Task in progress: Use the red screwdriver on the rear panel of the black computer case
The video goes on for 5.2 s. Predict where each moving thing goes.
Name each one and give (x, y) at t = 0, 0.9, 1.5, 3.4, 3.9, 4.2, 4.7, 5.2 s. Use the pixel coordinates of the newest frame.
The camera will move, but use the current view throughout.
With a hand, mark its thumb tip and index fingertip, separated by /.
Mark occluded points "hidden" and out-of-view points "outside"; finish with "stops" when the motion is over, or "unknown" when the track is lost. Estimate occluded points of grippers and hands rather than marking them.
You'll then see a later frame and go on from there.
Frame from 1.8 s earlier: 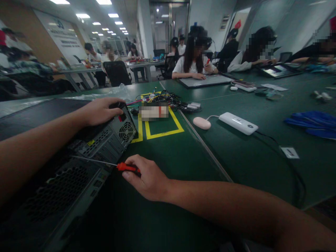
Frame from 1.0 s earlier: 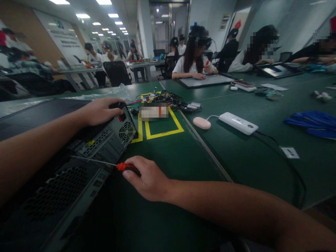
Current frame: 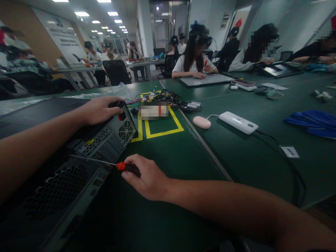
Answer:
red and black screwdriver: (119, 166) (119, 165) (119, 165) (126, 182) (126, 182) (126, 181) (128, 170) (126, 162)
left hand: (123, 109)/(124, 101) (123, 109)/(124, 102) (123, 108)/(124, 102) (144, 112)/(147, 109) (144, 111)/(147, 108) unknown
right hand: (121, 175)/(122, 167) (122, 168)/(120, 167) (121, 174)/(121, 166) (128, 188)/(134, 179) (127, 187)/(133, 179) (128, 187)/(134, 179) (126, 181)/(134, 175) (127, 168)/(133, 165)

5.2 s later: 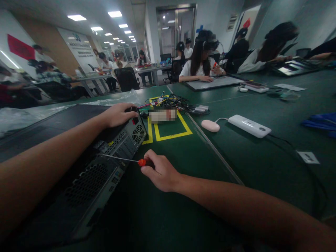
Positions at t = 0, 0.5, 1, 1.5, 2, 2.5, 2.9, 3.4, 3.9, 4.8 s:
red and black screwdriver: (140, 162) (136, 162) (135, 163) (134, 163) (134, 163) (134, 165) (135, 165) (135, 163) (135, 163) (134, 165)
right hand: (141, 168)/(146, 166) (137, 168)/(141, 167) (136, 170)/(140, 168) (137, 169)/(141, 165) (138, 168)/(138, 167) (137, 172)/(141, 166) (137, 171)/(139, 166) (137, 169)/(139, 167) (137, 168)/(137, 164) (136, 172)/(140, 169)

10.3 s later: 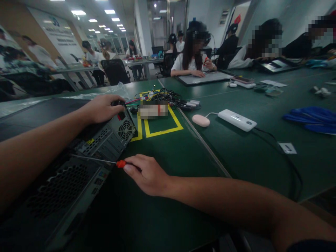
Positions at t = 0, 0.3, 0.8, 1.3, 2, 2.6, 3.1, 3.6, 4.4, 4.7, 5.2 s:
right hand: (122, 167)/(121, 167) (120, 178)/(123, 163) (122, 173)/(124, 165) (122, 172)/(124, 166) (122, 169)/(123, 165) (123, 173)/(126, 164) stops

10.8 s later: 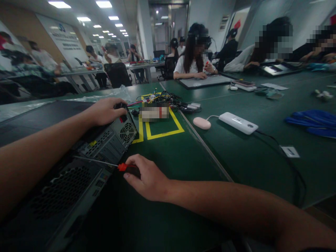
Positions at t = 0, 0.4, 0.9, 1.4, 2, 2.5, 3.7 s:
right hand: (124, 177)/(125, 168) (123, 176)/(124, 168) (122, 175)/(123, 168) (124, 170)/(122, 170) (124, 175)/(125, 168) stops

